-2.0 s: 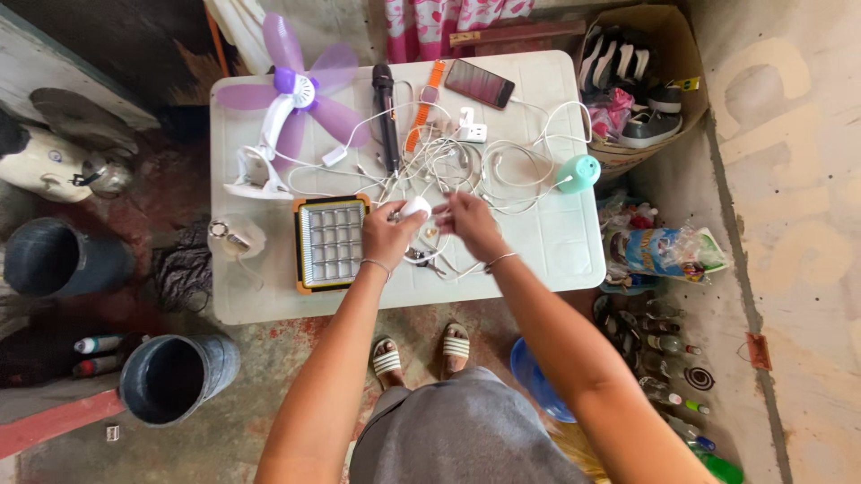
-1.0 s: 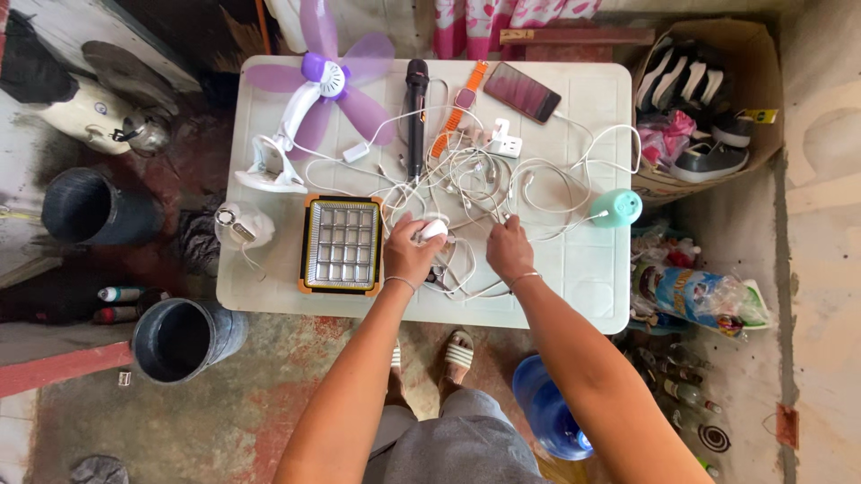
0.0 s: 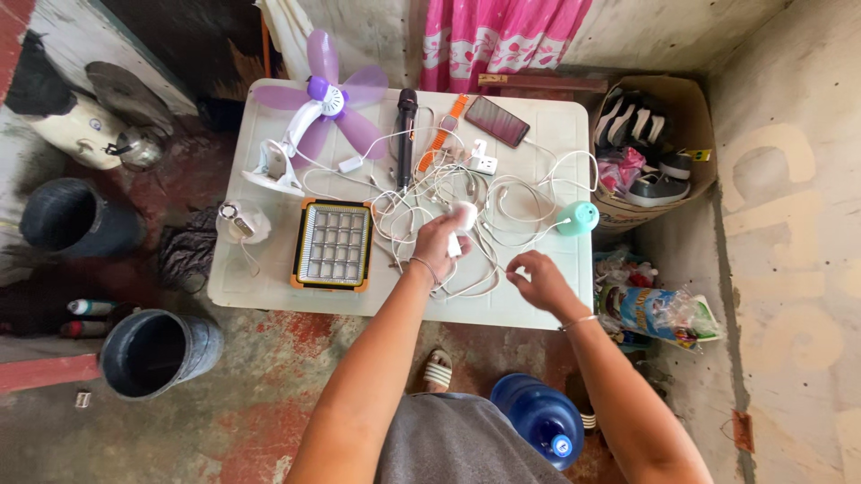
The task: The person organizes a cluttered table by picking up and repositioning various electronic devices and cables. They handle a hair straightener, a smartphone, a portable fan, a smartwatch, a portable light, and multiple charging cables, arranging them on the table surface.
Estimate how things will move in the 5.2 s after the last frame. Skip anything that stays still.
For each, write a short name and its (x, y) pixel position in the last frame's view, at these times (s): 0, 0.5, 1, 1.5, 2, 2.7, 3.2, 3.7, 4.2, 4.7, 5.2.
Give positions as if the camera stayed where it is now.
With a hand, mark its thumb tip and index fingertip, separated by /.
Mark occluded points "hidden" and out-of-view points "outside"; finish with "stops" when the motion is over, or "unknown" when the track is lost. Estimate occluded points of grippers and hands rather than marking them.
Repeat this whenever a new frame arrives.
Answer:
white USB charger adapter: (453, 246) hidden hidden hidden hidden hidden (414, 201) stops
rounded white plug: (464, 215) (484, 254) (418, 209) (422, 203) (420, 204) (404, 202) hidden hidden hidden hidden hidden
white charging cable: (495, 269) (479, 278) (467, 261) (441, 248) (437, 246) (430, 249) (423, 248) (423, 248) (425, 250) (425, 251) (433, 252)
left hand: (460, 214)/(463, 218) (488, 263)/(487, 255) (422, 211)/(418, 208) (424, 200)/(420, 203) (424, 203)/(419, 205) (406, 198)/(407, 207) (404, 191)/(413, 194) (407, 189)/(415, 190) (408, 192)/(413, 189) (407, 193)/(409, 196) (417, 212)/(414, 193)
right hand: (508, 277)/(509, 272) (475, 208)/(466, 205) (475, 206)/(468, 199) (447, 212)/(445, 208) (438, 212)/(439, 211) (433, 208)/(433, 202) (422, 209)/(425, 204) (422, 210)/(425, 198) (418, 209)/(419, 194) (411, 209)/(412, 194) (427, 209)/(429, 202)

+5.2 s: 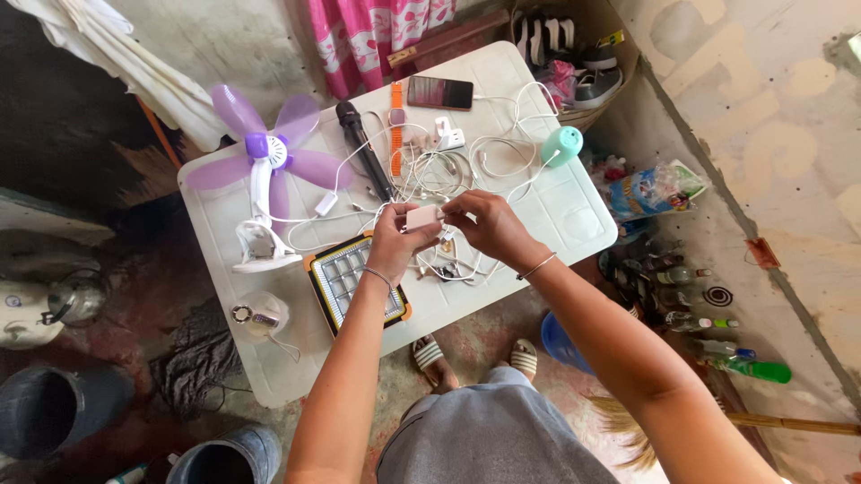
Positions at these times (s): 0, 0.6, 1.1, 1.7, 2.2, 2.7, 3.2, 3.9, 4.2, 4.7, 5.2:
mint green cylindrical device: (561, 145) (554, 142) (547, 147) (544, 144) (457, 214) (377, 260) (339, 292) (343, 287) (362, 280) (367, 274) (352, 252)
white USB charger adapter: (422, 216) (429, 204) (446, 206) (424, 209) hidden hidden hidden hidden hidden hidden (417, 194)
white charging cable: (471, 255) (503, 208) (501, 204) (511, 222) (471, 279) (418, 321) (405, 334) (408, 316) (415, 302) (429, 289) (441, 267)
left hand: (434, 227)/(418, 210) (446, 209)/(424, 199) (462, 211)/(441, 199) (426, 216)/(420, 202) (407, 227)/(408, 220) (342, 256)/(372, 245) (315, 286)/(338, 272) (321, 290)/(337, 273) (341, 283)/(358, 263) (343, 272)/(371, 256) (331, 254)/(343, 239)
right hand: (447, 219)/(446, 211) (551, 171)/(566, 120) (544, 161)/(557, 119) (540, 167)/(549, 110) (465, 252)/(441, 185) (386, 312)/(340, 251) (341, 348)/(293, 281) (356, 312)/(311, 261) (345, 245)/(336, 241) (366, 255)/(351, 255) (427, 185)/(414, 183)

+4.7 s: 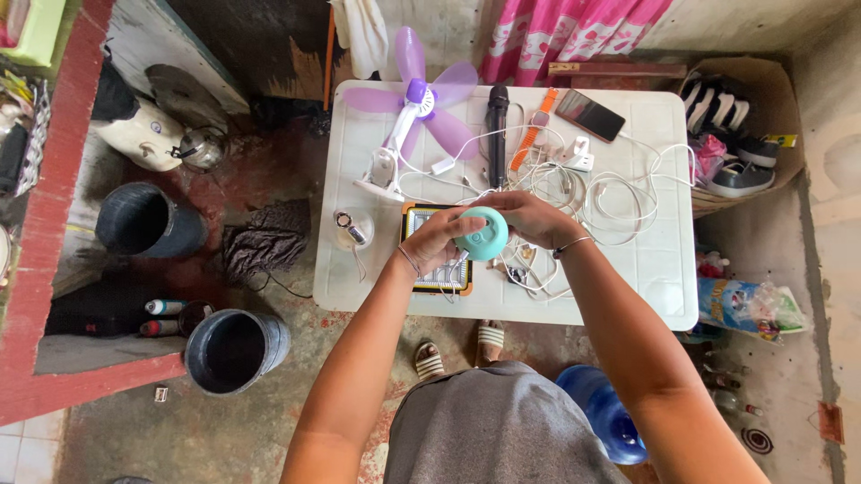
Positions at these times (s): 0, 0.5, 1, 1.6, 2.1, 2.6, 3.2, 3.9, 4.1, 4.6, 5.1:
mint green cylindrical device: (480, 233) (474, 209) (509, 174) (524, 172) (524, 176) (536, 176) (545, 179) (634, 192) (668, 193) (678, 201) (681, 199)
white USB charger adapter: hidden (553, 189) (626, 153) (591, 148) (588, 150) (584, 152) (597, 151) stops
white charging cable: (527, 273) (539, 260) (558, 247) (561, 241) (558, 244) (560, 244) (569, 243) (591, 251) (593, 249) (580, 254) (577, 254)
left hand: (475, 219)/(492, 219) (465, 201)/(472, 194) (507, 164)/(504, 166) (521, 164)/(514, 165) (522, 167)/(514, 170) (536, 166)/(525, 170) (548, 172)/(530, 173) (599, 191)/(588, 191) (606, 196)/(598, 198) (604, 192)/(591, 193) (589, 191)/(578, 193)
right hand: (486, 217)/(470, 211) (568, 186)/(554, 178) (623, 164)/(628, 143) (593, 158)/(598, 143) (598, 156)/(596, 157) (593, 155)/(592, 158) (587, 168)/(593, 145) (616, 202)/(655, 174) (648, 199)/(693, 193) (660, 207)/(705, 200) (660, 205)/(704, 198)

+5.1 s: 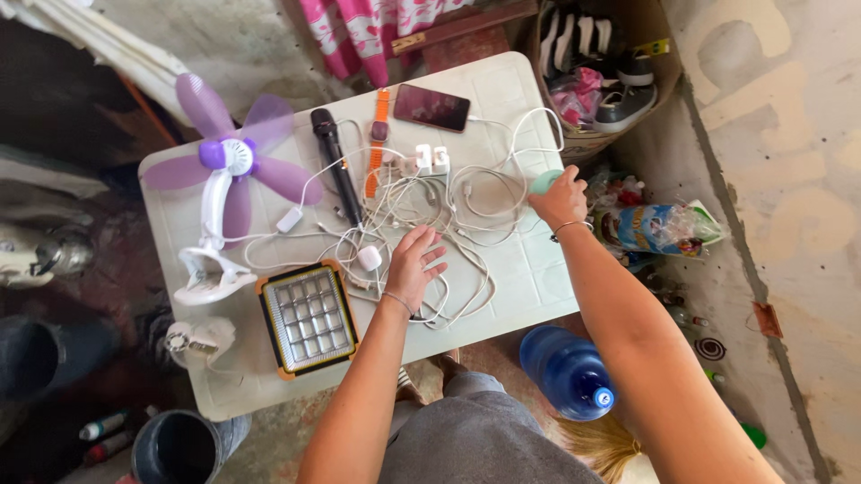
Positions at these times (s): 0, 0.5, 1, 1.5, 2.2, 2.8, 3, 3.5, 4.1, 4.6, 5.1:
mint green cylindrical device: (546, 184) (547, 203) stops
orange and black portable LED light: (308, 319) (308, 319) (308, 319) (310, 328) (308, 331) (319, 335) (331, 324) (340, 284) (344, 313) (315, 352) (309, 367)
left hand: (427, 233)/(428, 226) (388, 264)/(380, 253) (300, 303)/(303, 313) (252, 345)/(247, 367) (259, 361)/(258, 356) (259, 361)/(258, 353) (263, 353)/(258, 339) (275, 321)/(317, 299) (288, 346)/(280, 318) (290, 389)/(254, 350) (297, 402)/(265, 371)
right hand: (527, 197)/(568, 175) (468, 204)/(472, 203) (341, 279)/(355, 287) (348, 300)/(364, 282) (329, 327)/(337, 327) (339, 339)/(351, 326) (350, 329)/(361, 314) (356, 320)/(382, 309) (368, 372)/(375, 332) (367, 373)/(397, 274) (345, 373)/(311, 337)

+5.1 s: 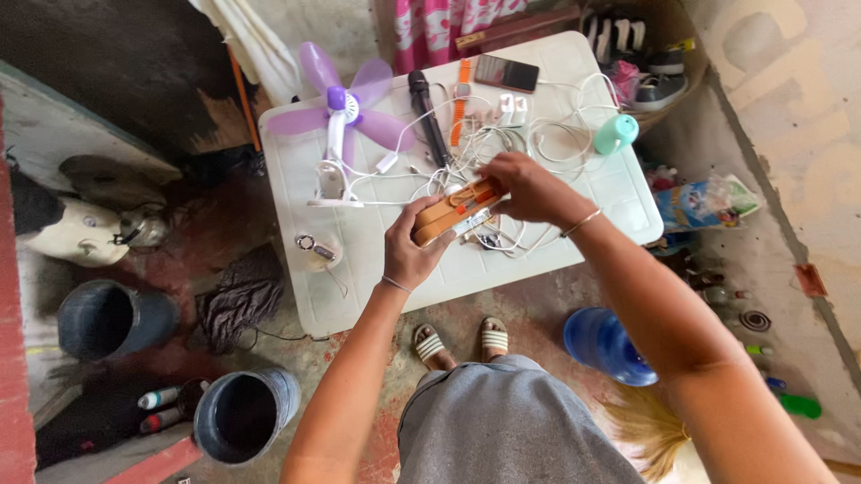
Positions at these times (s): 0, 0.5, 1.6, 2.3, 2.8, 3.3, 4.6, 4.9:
orange and black portable LED light: (457, 212) (420, 229) (415, 243) (419, 237) (415, 236) (424, 233) stops
white USB cable: hidden hidden (489, 170) (489, 170) (489, 170) (489, 170) (525, 166) (562, 108)
left hand: (453, 232)/(435, 198) (402, 252)/(396, 224) (410, 263)/(377, 222) (407, 264)/(383, 222) (414, 259)/(383, 220) (419, 250)/(412, 218) stops
right hand: (490, 213)/(469, 175) (450, 237)/(437, 208) (430, 235)/(427, 223) (438, 210)/(437, 208) (435, 246)/(433, 234) (448, 230)/(445, 215) (538, 164)/(535, 165) (585, 92)/(585, 96)

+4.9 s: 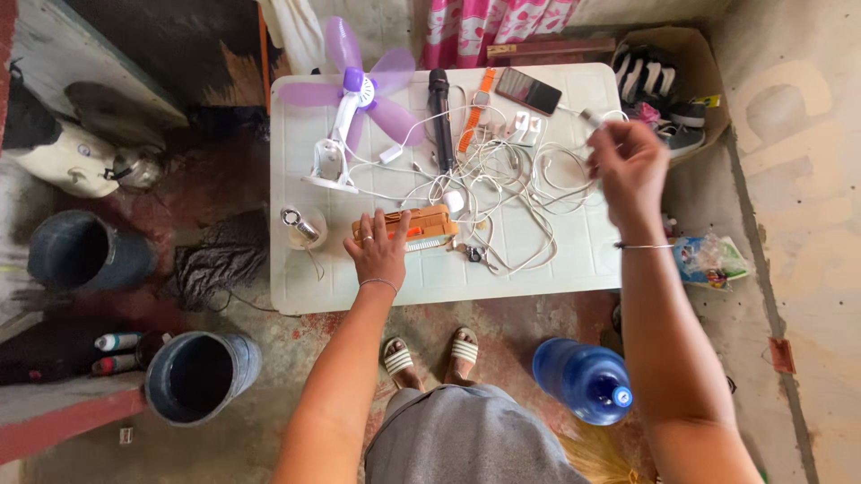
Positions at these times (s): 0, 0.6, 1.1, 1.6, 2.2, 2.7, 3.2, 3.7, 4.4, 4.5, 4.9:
orange and black portable LED light: (412, 227) (412, 229) (410, 234) (407, 235) (412, 229) (410, 234) (405, 236) (394, 226) (410, 232) stops
white USB cable: (572, 141) (552, 164) (485, 214) (481, 206) (471, 215) (455, 256) (426, 271) (414, 253) (438, 270) stops
left hand: (401, 245)/(404, 211) (401, 248)/(403, 213) (403, 253)/(400, 217) (408, 256)/(400, 216) (419, 235)/(402, 216) (406, 233)/(400, 223) (405, 237)/(401, 221) (407, 244)/(398, 215) (408, 236)/(401, 218) (409, 238)/(403, 221) (422, 237)/(404, 224)
right hand: (596, 131)/(595, 134) (586, 142)/(596, 117) (492, 215)/(489, 206) (456, 224)/(451, 221) (479, 207)/(474, 194) (478, 253)/(469, 251) (427, 225)/(432, 223) (396, 216)/(412, 229) (448, 209)/(452, 208) (443, 215)/(449, 213) (432, 233)/(446, 220)

